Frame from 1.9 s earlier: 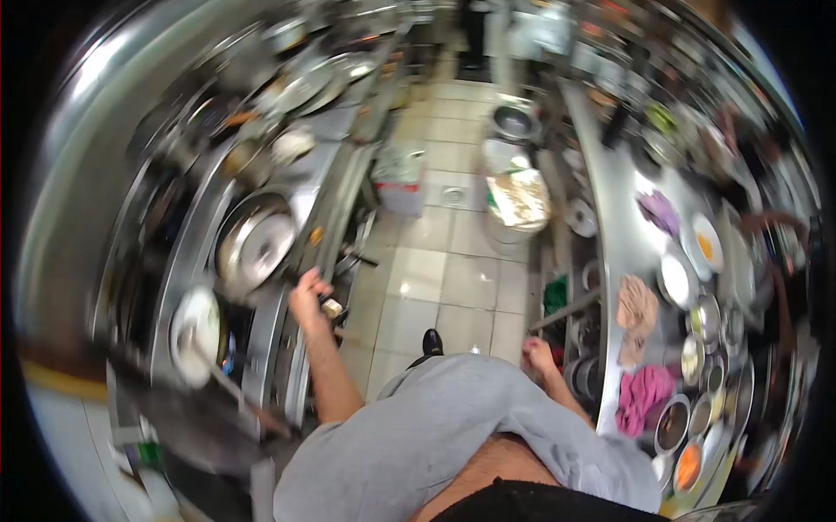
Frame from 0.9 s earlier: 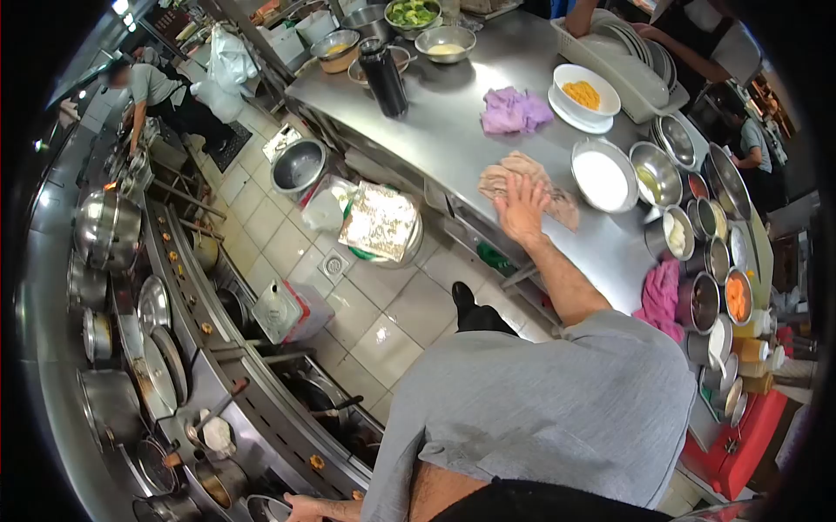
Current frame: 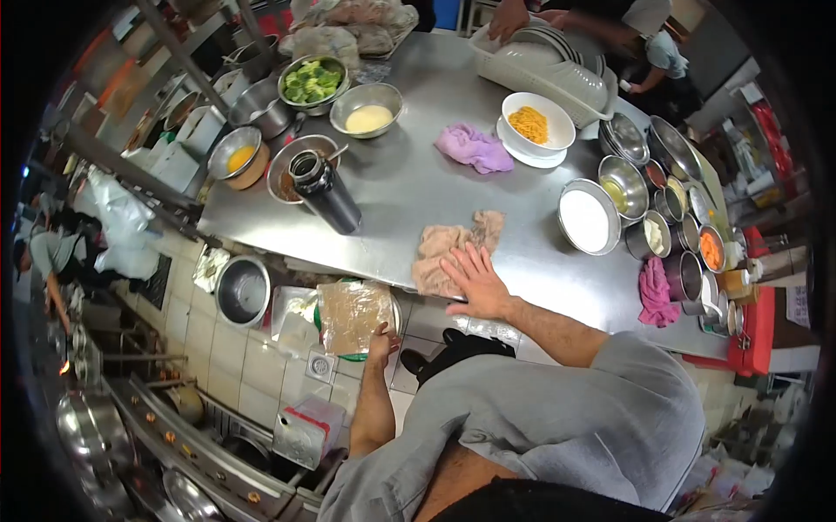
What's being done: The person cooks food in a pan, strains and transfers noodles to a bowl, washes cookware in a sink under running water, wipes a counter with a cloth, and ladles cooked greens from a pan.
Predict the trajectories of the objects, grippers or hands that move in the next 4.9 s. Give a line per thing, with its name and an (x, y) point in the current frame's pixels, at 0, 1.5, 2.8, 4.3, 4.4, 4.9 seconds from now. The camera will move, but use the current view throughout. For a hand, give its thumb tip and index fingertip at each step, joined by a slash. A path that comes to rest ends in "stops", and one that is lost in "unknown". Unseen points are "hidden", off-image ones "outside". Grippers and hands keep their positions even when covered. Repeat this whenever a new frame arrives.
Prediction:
beige cloth: (452, 253) (443, 249) (417, 246) (407, 247) stops
left hand: (394, 330)/(387, 323) (319, 377)/(317, 379) (416, 458)/(417, 461) (404, 482)/(405, 482) (403, 486)/(404, 486) (420, 494)/(423, 494)
right hand: (451, 304)/(445, 262) (446, 303)/(429, 256) (404, 245)/(395, 223) (393, 237)/(391, 213) (395, 235)/(392, 210) (391, 230)/(390, 206)

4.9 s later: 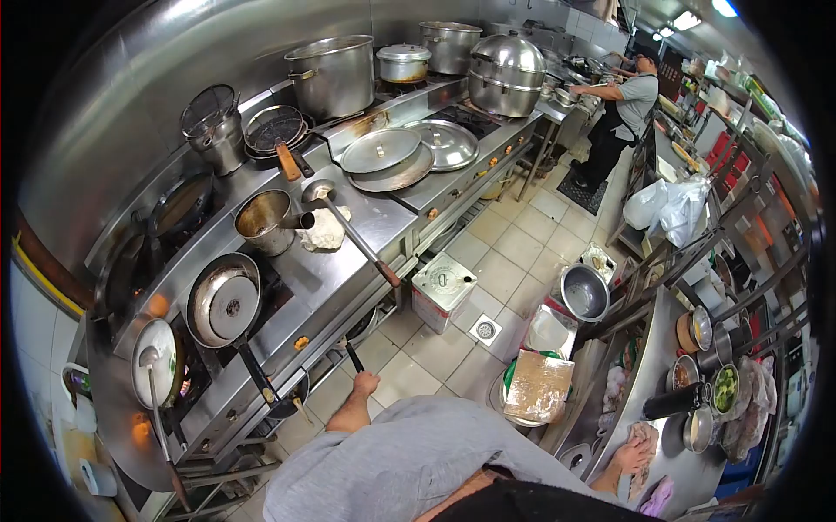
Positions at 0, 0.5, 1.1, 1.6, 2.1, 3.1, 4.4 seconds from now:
small steel saucepan: (266, 221) (266, 221) (266, 221) (266, 221) (266, 221) (120, 251) (112, 435)
left hand: (379, 377)/(372, 377) (381, 412)/(373, 408) (349, 448)/(341, 443) (304, 504)/(300, 502) outside outside (119, 466)/(121, 465)
right hand: (638, 440)/(650, 441) (637, 439)/(649, 441) (638, 434)/(649, 439) (399, 402)/(403, 385) (285, 236)/(287, 214) (153, 328)/(154, 320) (158, 450)/(161, 442)

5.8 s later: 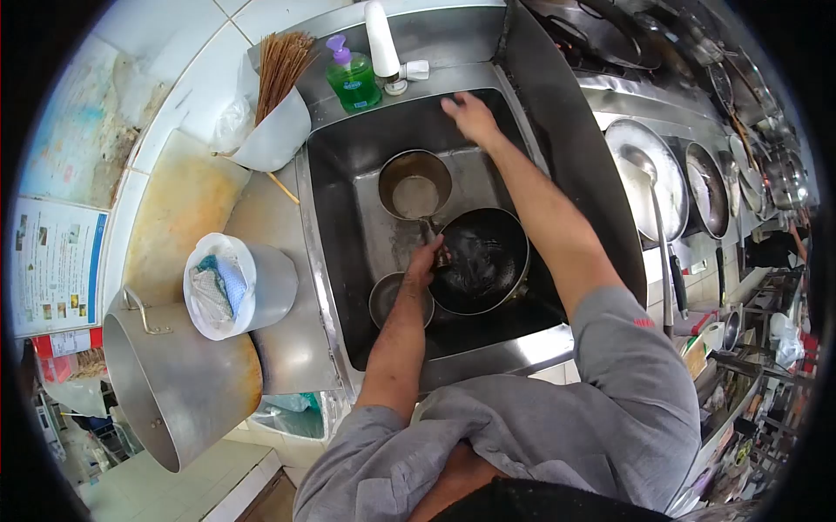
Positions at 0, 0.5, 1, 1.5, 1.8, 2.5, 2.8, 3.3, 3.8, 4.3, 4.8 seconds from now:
long steel ladle with wooden handle: (661, 238) (661, 238) (661, 238) (657, 242) (667, 243) (687, 273) (683, 279) (678, 279) (691, 250) (686, 282) (698, 266)
left hand: (443, 237)/(442, 240) (425, 274)/(402, 256) (432, 361)/(411, 333) (491, 400)/(489, 375) (530, 406)/(528, 388) (486, 397)/(482, 401) (498, 368)/(492, 365) (486, 380)/(481, 378) (497, 380)/(490, 374) stops
right hand: (443, 101)/(456, 92) (408, 71)/(411, 68) (463, 52)/(465, 31) (656, 355)/(676, 321) (681, 350)/(694, 323) (710, 349)/(708, 338) (714, 348)/(713, 345) (706, 364)/(704, 351) (704, 351)/(718, 322) (720, 355)/(719, 351) (711, 375)/(722, 345)

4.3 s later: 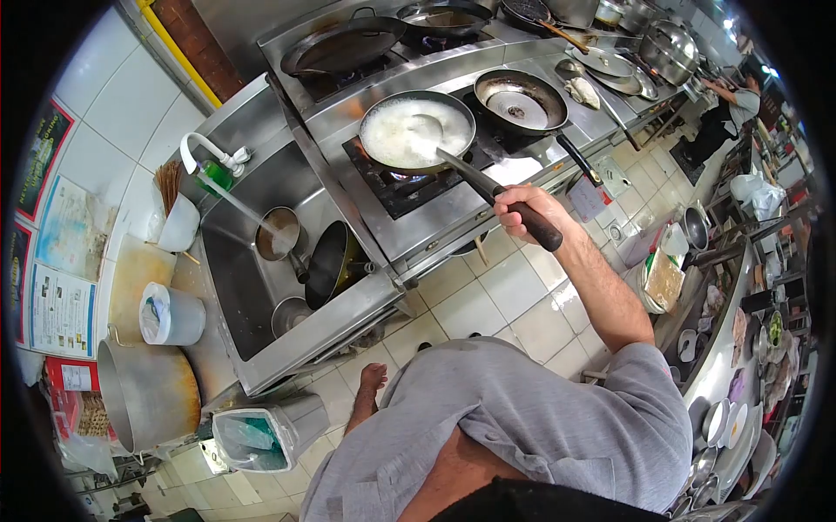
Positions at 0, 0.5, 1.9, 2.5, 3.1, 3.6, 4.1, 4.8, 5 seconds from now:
long steel ladle with wooden handle: (473, 176) (490, 156) (467, 176) (473, 182) (466, 184) (464, 183) (491, 164) (754, 359) (766, 426)
cooked leafy greens: hidden hidden (398, 149) (401, 152) (391, 152) (378, 149) (401, 94) (802, 358) hidden
left hand: (384, 364)/(382, 363) (384, 364)/(380, 363) (387, 364)/(383, 363) (384, 365)/(380, 364) (384, 366)/(379, 365) (382, 363)/(377, 362) (377, 368)/(379, 363) (454, 334)/(452, 332) (497, 340)/(495, 338)
right hand: (502, 199)/(505, 198) (538, 233)/(533, 195) (520, 231)/(504, 205) (541, 244)/(523, 210) (533, 250)/(517, 217) (517, 232)/(505, 214) (543, 195)/(541, 188) (759, 410)/(756, 408) (757, 456)/(755, 454)

